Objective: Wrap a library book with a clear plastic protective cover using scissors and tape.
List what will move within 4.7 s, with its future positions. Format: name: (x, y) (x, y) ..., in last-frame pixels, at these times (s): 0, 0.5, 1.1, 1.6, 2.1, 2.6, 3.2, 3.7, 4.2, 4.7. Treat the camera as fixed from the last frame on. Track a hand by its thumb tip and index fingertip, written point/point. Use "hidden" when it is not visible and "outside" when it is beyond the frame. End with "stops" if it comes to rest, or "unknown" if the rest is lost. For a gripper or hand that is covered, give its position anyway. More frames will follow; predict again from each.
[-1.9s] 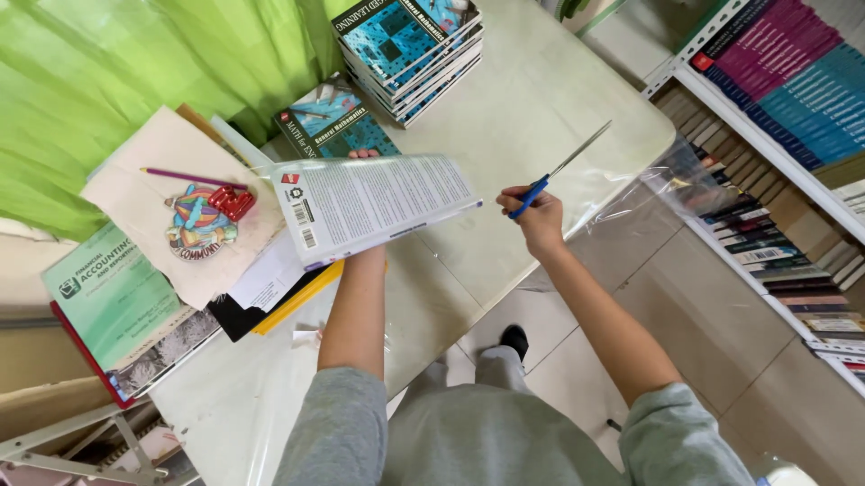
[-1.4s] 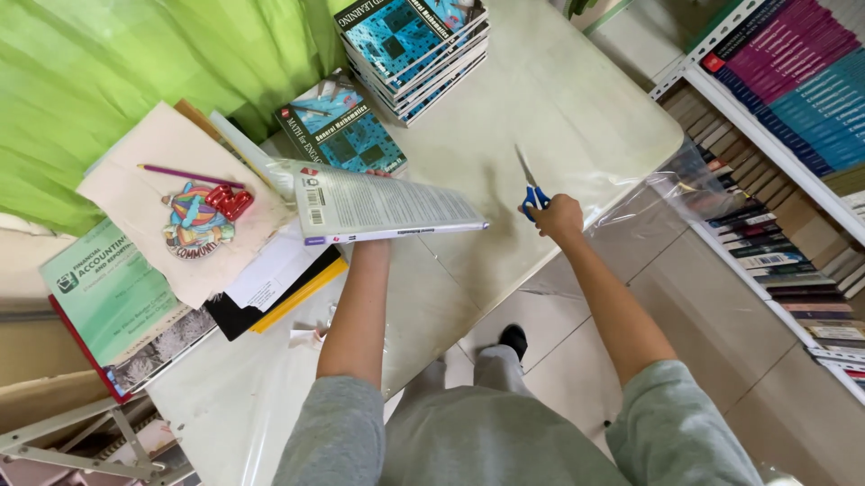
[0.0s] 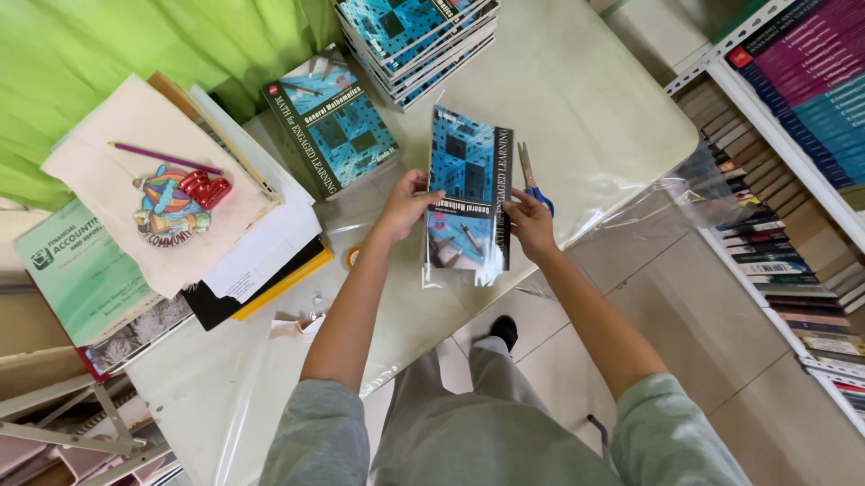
plastic-covered math textbook: (469, 193) (452, 192) (468, 215) (469, 205) (465, 211) (472, 217) (468, 218) (465, 212) (459, 208) (455, 212)
left hand: (442, 194)/(434, 180) (449, 184)/(448, 174) (453, 182)/(468, 171) (501, 224)/(479, 213) (502, 208)/(483, 211) (488, 211)/(481, 220) (507, 225)/(474, 225) (508, 223)/(478, 228) (506, 218)/(483, 219) (491, 225)/(475, 222)
right hand: (507, 204)/(510, 190) (481, 189)/(474, 153) (482, 197)/(485, 189) (506, 222)/(505, 216) (502, 236)/(499, 215) (503, 224)/(507, 212) (504, 233)/(504, 215) (512, 220)/(499, 213) (505, 228)/(493, 220) (501, 235)/(488, 220)

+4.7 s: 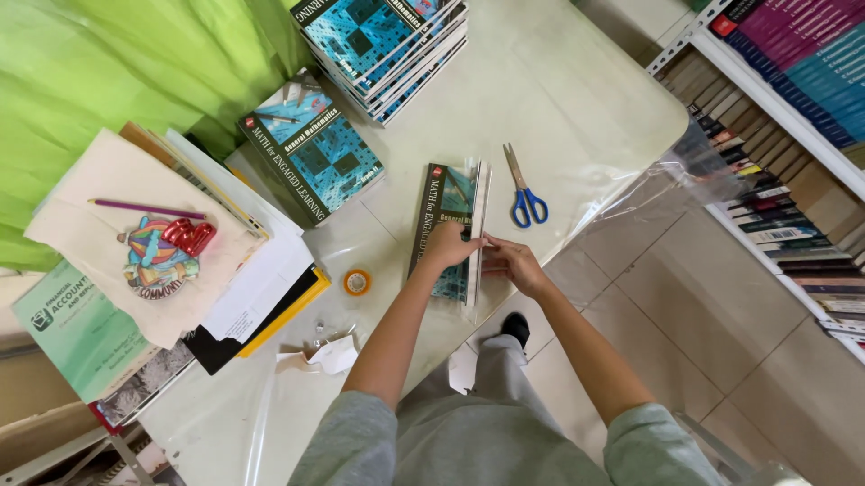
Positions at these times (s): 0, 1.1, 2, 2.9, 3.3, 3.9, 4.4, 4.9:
plastic-covered math textbook: (447, 232) (449, 231) (461, 234) (428, 223) (405, 220) (405, 216) (409, 218) (411, 226)
left hand: (485, 243)/(468, 240) (475, 235)/(467, 236) (483, 235)/(469, 240) (391, 208)/(389, 203) (341, 202)/(337, 202) (464, 211)/(471, 200) (466, 201)/(482, 181) (477, 198)/(488, 184)
right hand: (496, 251)/(482, 235) (497, 248)/(487, 238) (485, 245)/(501, 242) (489, 234)/(508, 211) (469, 236)/(495, 202) (471, 231)/(493, 210) (491, 178)/(498, 178) (494, 167)/(497, 165)

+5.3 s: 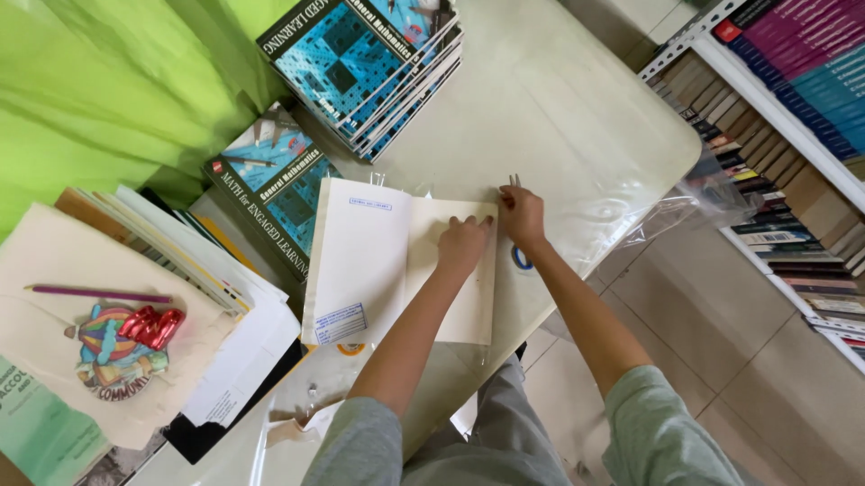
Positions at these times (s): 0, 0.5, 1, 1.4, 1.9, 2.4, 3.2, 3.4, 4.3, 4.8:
left hand: (477, 235)/(486, 220) (476, 232)/(491, 211) (474, 230)/(492, 204) (470, 234)/(492, 207) (469, 237)/(484, 204) stops
right hand: (502, 202)/(499, 191) (501, 198)/(505, 190) (499, 202)/(496, 193) (498, 208)/(496, 185) (496, 209)/(491, 172) (505, 210)/(508, 183) (497, 211)/(505, 185) (495, 204)/(503, 183) (501, 214)/(494, 199) (509, 213)/(503, 198)

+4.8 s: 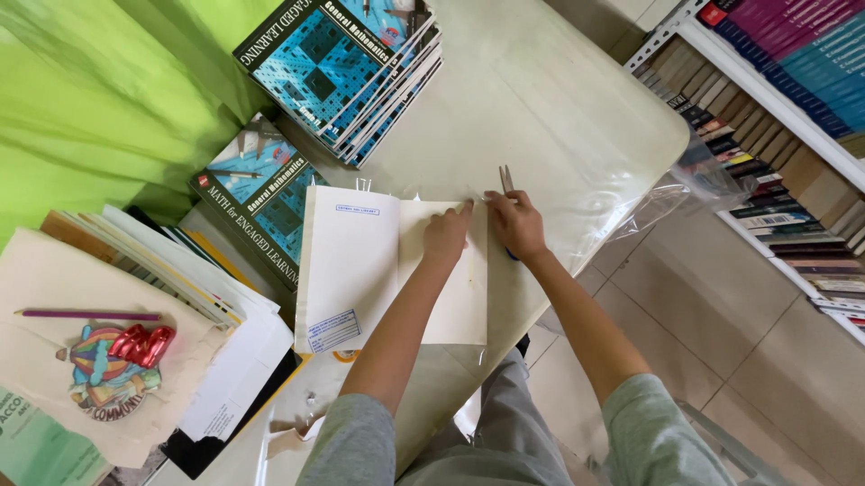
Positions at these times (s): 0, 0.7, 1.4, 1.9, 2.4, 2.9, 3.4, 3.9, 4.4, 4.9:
left hand: (462, 243)/(469, 198) (463, 243)/(469, 201) (461, 243)/(469, 199) (459, 244)/(467, 200) (459, 243)/(468, 201) (460, 244)/(468, 203) (462, 244)/(473, 198) (455, 233)/(445, 207) (438, 221)/(435, 204) (428, 215)/(431, 215)
right hand: (497, 206)/(490, 191) (489, 229)/(493, 195) (487, 234)/(498, 195) (490, 232)/(509, 189) (483, 228)/(487, 193) (480, 209)/(483, 192) (480, 197)/(480, 187) (481, 196)/(474, 189) (478, 201)/(476, 196) (484, 211)/(478, 207)

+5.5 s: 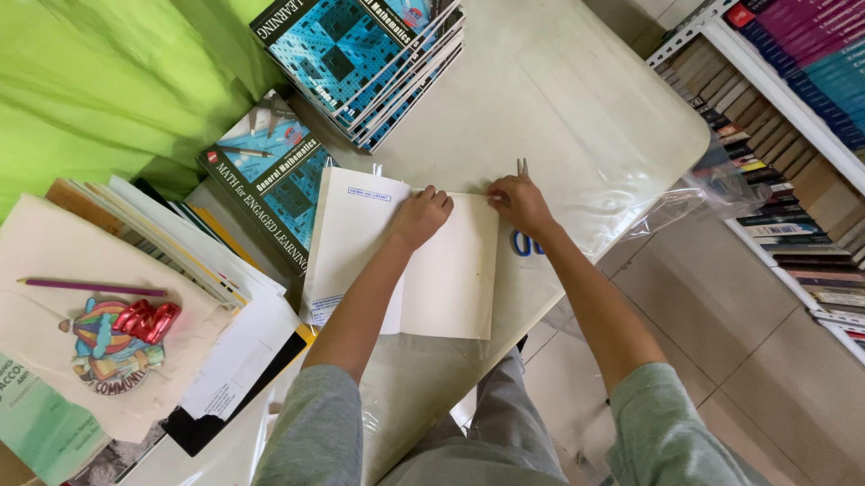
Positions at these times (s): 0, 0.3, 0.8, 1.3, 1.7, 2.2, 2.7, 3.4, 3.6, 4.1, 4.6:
plastic-covered math textbook: (406, 257) (407, 257) (403, 259) (402, 259) (402, 262) (400, 277) (399, 298) (413, 329) stops
left hand: (435, 211)/(442, 204) (434, 212)/(443, 202) (430, 220)/(442, 210) (433, 220)/(438, 196) (434, 225)/(435, 198) (439, 243)/(442, 217) (456, 277)/(466, 259) (477, 332)/(493, 304) (477, 335)/(499, 315) (475, 348)/(499, 324) (475, 349)/(500, 326)
right hand: (491, 204)/(489, 194) (492, 198)/(492, 195) (492, 207)/(494, 206) (491, 219)/(487, 210) (492, 233)/(494, 208) (494, 258)/(500, 236) (497, 309)/(502, 285) (511, 355)/(508, 330) (511, 358)/(510, 331) (510, 363)/(513, 340) (476, 403)/(467, 391)

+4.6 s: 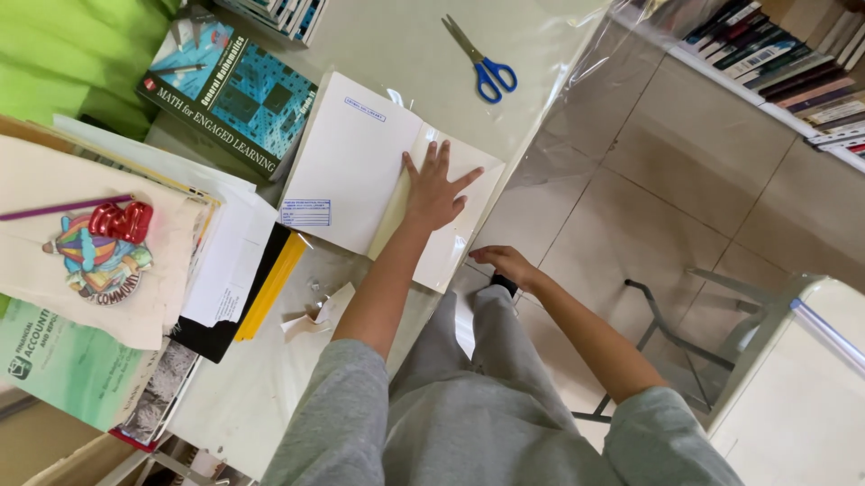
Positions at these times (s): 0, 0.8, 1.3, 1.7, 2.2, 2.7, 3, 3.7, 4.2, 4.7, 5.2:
strip of clear tape: hidden hidden (463, 264) (475, 270) (472, 266) (514, 207) (479, 169) (453, 147) (458, 150) (460, 158) (461, 161)
left hand: (463, 199)/(481, 167) (463, 199)/(482, 168) (463, 199)/(483, 168) (463, 199)/(483, 168) (463, 199)/(481, 167) (463, 200)/(480, 167) (463, 202)/(480, 169) (441, 150)/(441, 137) (450, 136)/(448, 138) (444, 144)/(448, 151) (441, 145)/(446, 153)
right hand: (479, 259)/(471, 254) (472, 265)/(467, 266) (475, 262)/(467, 263) (491, 263)/(484, 269) (483, 259)/(485, 269) (525, 209)/(528, 218) (493, 167)/(492, 168) (473, 149)/(469, 150) (472, 151)/(470, 153) (472, 162)/(476, 170) (468, 166)/(475, 173)

